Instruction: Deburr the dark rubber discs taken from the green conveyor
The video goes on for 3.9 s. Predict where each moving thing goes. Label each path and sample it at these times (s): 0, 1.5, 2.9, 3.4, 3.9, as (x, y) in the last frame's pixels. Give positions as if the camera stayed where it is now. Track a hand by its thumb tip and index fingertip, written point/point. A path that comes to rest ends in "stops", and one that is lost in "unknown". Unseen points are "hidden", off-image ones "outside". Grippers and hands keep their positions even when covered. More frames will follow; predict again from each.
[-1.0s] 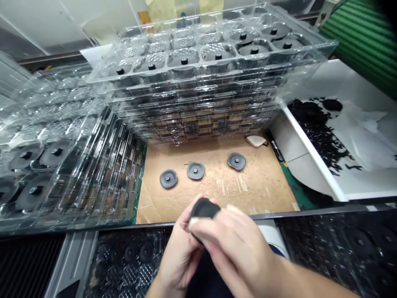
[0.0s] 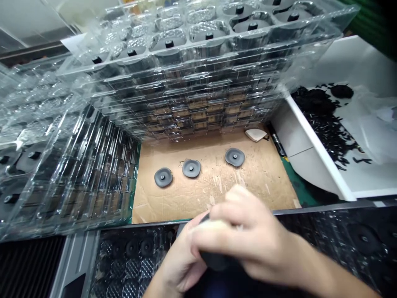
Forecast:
dark rubber disc: (215, 252) (196, 228) (204, 233) hidden hidden
cream triangular deburring pad: hidden (187, 206) (207, 217) (195, 227) (186, 217)
left hand: (218, 242)/(222, 214) (199, 237)/(199, 196) (185, 238)/(207, 206) unknown
right hand: (218, 227)/(198, 232) (203, 231)/(183, 219) (230, 213)/(211, 206) (201, 236)/(184, 238) (210, 220)/(191, 224)

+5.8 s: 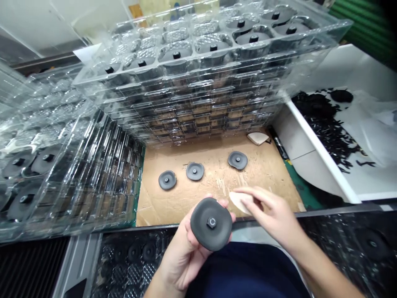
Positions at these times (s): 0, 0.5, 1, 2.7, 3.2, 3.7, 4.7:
dark rubber disc: (212, 224) (209, 223) (207, 218) (219, 244) (218, 239) (213, 244) (197, 218)
cream triangular deburring pad: (240, 201) (202, 200) (244, 213) hidden (218, 213) (227, 214) (239, 216)
left hand: (197, 232)/(211, 199) (204, 232)/(208, 199) (200, 233)/(202, 193) (220, 245)/(230, 217) (215, 253)/(223, 210) (202, 243)/(204, 200) (202, 239)/(181, 199)
right hand: (239, 203)/(231, 198) (220, 212)/(204, 205) (245, 207)/(236, 197) (232, 208)/(222, 211) (230, 228)/(206, 230) (221, 216)/(197, 223) (241, 211)/(231, 206)

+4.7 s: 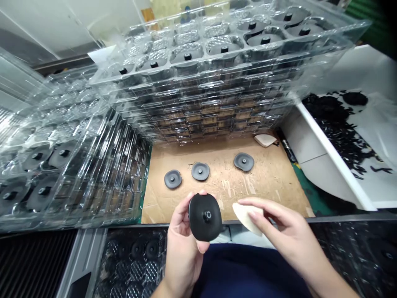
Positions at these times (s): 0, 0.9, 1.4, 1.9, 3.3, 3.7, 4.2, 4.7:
dark rubber disc: (205, 217) (211, 218) (214, 227) hidden hidden (211, 225) (212, 225) hidden
cream triangular deburring pad: (247, 217) (203, 241) (232, 244) (206, 228) (198, 241) (225, 198) (240, 199) (207, 245)
left hand: (211, 237)/(189, 197) (214, 233)/(205, 198) (219, 232)/(211, 200) unknown
right hand: (249, 212)/(239, 207) (237, 248)/(215, 236) (232, 241)/(213, 244) (223, 218)/(202, 222) (226, 243)/(201, 246) (229, 200)/(214, 202) (237, 203)/(226, 195) (222, 241)/(202, 237)

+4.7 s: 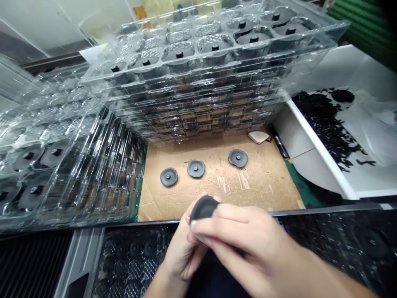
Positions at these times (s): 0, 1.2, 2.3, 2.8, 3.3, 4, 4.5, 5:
dark rubber disc: hidden (211, 223) (208, 211) (212, 221) (218, 233) (224, 237) (204, 217) (205, 210)
cream triangular deburring pad: (198, 234) (222, 209) (209, 222) (205, 211) (231, 183) (229, 218) (226, 202) (213, 235)
right hand: (212, 230)/(193, 228) (224, 207)/(205, 206) (209, 223)/(192, 224) (224, 223)/(204, 224) (237, 187)/(223, 180) (233, 217)/(211, 220) (234, 198)/(224, 197) (210, 225)/(194, 232)

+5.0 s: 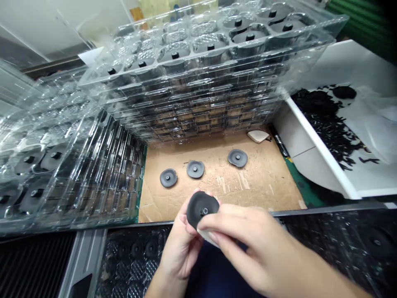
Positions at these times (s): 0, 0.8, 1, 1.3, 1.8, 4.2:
dark rubber disc: (202, 211) (212, 227) (214, 238) (204, 214) (204, 199) (226, 200)
cream triangular deburring pad: (208, 237) (202, 204) (218, 197) (230, 192) (192, 214) (235, 186)
left hand: (208, 214)/(202, 189) (216, 226)/(218, 209) (211, 218)/(220, 203) (189, 215)/(205, 196) (201, 209)/(199, 187) (236, 214)/(191, 164)
right hand: (205, 226)/(190, 234) (213, 213)/(195, 218) (215, 208)/(196, 215) (231, 189)/(223, 187) (211, 214)/(196, 208) unknown

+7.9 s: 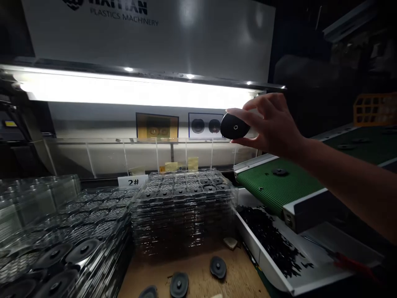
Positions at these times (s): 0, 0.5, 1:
dark rubber disc: (234, 127) outside outside
right hand: (232, 139)/(227, 112) outside/(194, 281) outside

